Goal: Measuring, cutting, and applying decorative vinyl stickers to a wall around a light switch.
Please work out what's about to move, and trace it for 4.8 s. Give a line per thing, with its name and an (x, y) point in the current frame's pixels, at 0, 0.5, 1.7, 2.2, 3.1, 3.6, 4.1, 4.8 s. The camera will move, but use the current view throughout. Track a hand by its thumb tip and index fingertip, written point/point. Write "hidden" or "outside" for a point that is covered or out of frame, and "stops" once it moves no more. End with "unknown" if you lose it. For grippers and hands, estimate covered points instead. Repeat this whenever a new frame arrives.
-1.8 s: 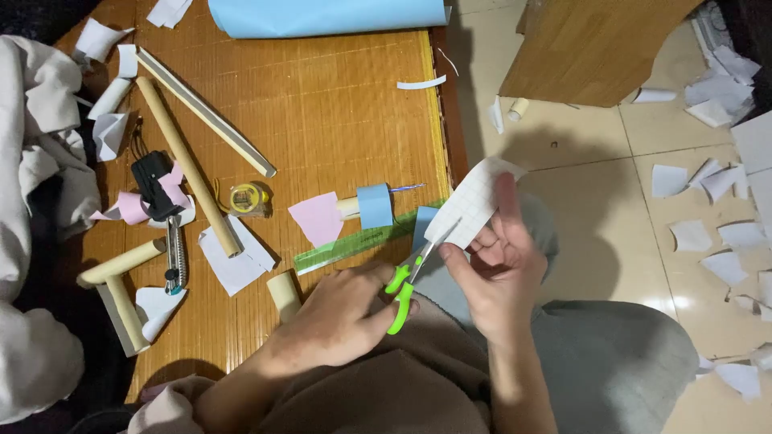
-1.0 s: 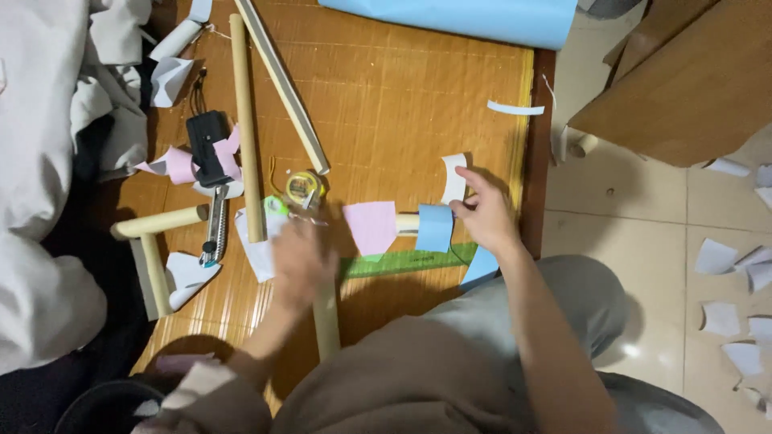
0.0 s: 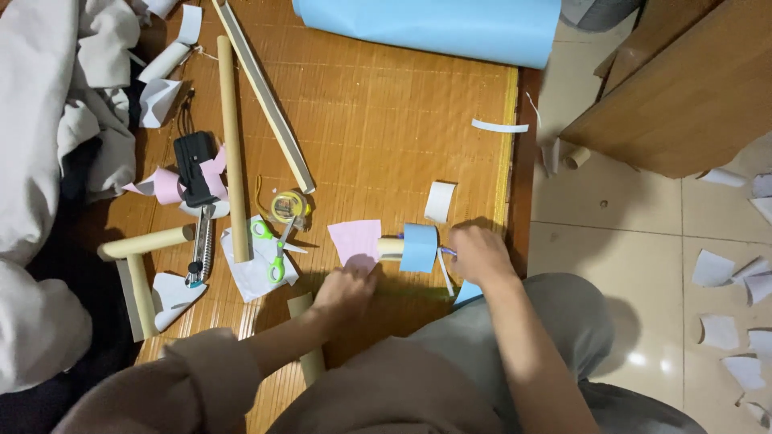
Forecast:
green plastic ruler: (398, 287) (395, 236) (415, 227) (421, 224) (416, 218) stops
blue pen: (448, 251) (472, 242) (449, 218) (449, 220) (486, 175) (476, 174) (475, 174) (471, 178)
left hand: (363, 291)/(367, 280) (315, 215)/(345, 207) (417, 221)/(432, 185) (428, 226)/(432, 188) stops
right hand: (458, 260)/(458, 256) (480, 222)/(477, 206) (430, 210)/(445, 174) (437, 212)/(443, 177) (467, 159)/(462, 166) (444, 173)/(451, 166) stops

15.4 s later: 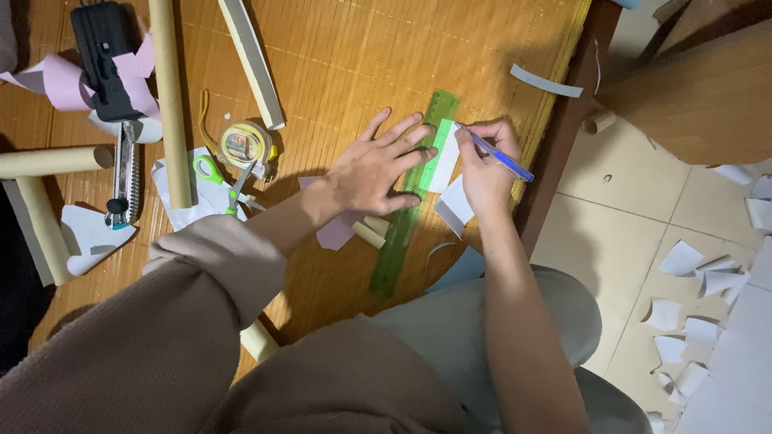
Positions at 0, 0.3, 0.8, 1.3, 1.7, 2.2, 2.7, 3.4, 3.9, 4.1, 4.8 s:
blue pen: (496, 153) (503, 151) (500, 152) (500, 152) (499, 153) (499, 153) (497, 154) (480, 161) (468, 198) (468, 201) (495, 139)
right hand: (459, 130)/(472, 131) (459, 129)/(474, 130) (460, 128)/(475, 131) (458, 127)/(473, 131) (458, 128)/(473, 130) (460, 128)/(473, 131) (456, 130)/(469, 132) (456, 137)/(463, 137) (440, 187)/(441, 181) (438, 198)/(442, 192) (483, 152)/(507, 128)

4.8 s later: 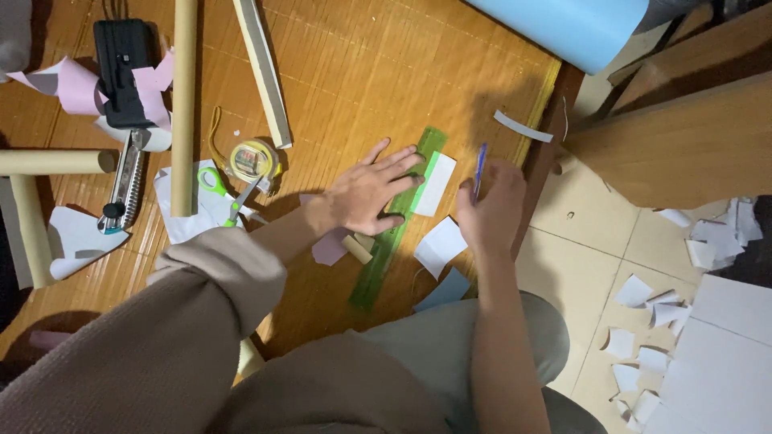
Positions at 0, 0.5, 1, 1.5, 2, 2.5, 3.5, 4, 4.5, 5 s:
green-handled scissors: (233, 204) (233, 204) (233, 204) (233, 204) (195, 231) (241, 260) outside outside outside outside
white grid-backed vinyl strip: (433, 184) (432, 184) (511, 233) (558, 315) outside outside outside outside outside outside
blue pen: (479, 172) (459, 175) stops
left hand: (406, 224)/(419, 186) (405, 216)/(414, 180) (277, 296)/(278, 279) (212, 231)/(228, 181) (220, 243)/(201, 201) (236, 272)/(233, 252) outside outside outside outside
right hand: (469, 183)/(490, 164) (437, 203)/(442, 173) (489, 254)/(546, 229) (501, 323)/(611, 302) (514, 419)/(684, 411) outside outside outside outside outside

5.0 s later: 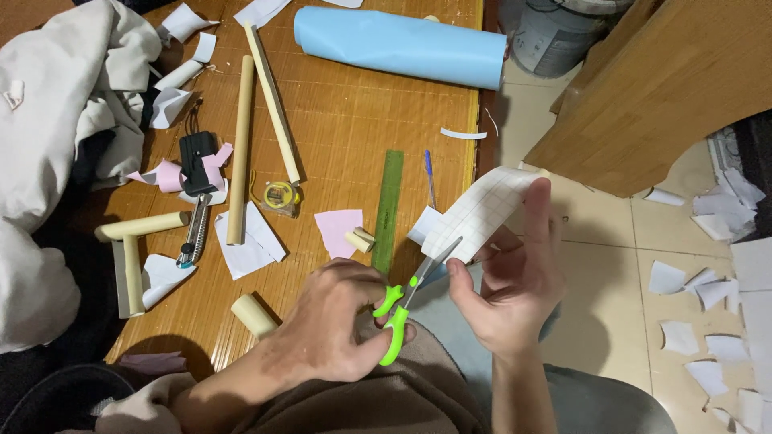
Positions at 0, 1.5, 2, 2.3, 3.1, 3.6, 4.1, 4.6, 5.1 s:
green-handled scissors: (409, 292) (403, 293) (400, 293) (400, 292) (400, 287) (392, 281) stops
white grid-backed vinyl strip: (479, 211) (475, 214) (475, 214) (475, 212) (479, 209) (459, 213) (459, 214) (448, 231) (450, 230)
left hand: (411, 330)/(373, 336) (387, 330)/(370, 336) (392, 330)/(376, 337) (392, 331)/(377, 337) (389, 324)/(371, 332) (385, 320)/(371, 329) (385, 314)/(379, 325) (386, 319)/(378, 321) (380, 315)/(370, 319)
right hand: (451, 256)/(542, 188) (448, 260)/(537, 187) (452, 258)/(536, 190) (451, 256)/(537, 186) (451, 255)/(536, 186) (436, 257)/(512, 188) (436, 254)/(514, 190) (418, 267)/(473, 206) (424, 273)/(493, 193)

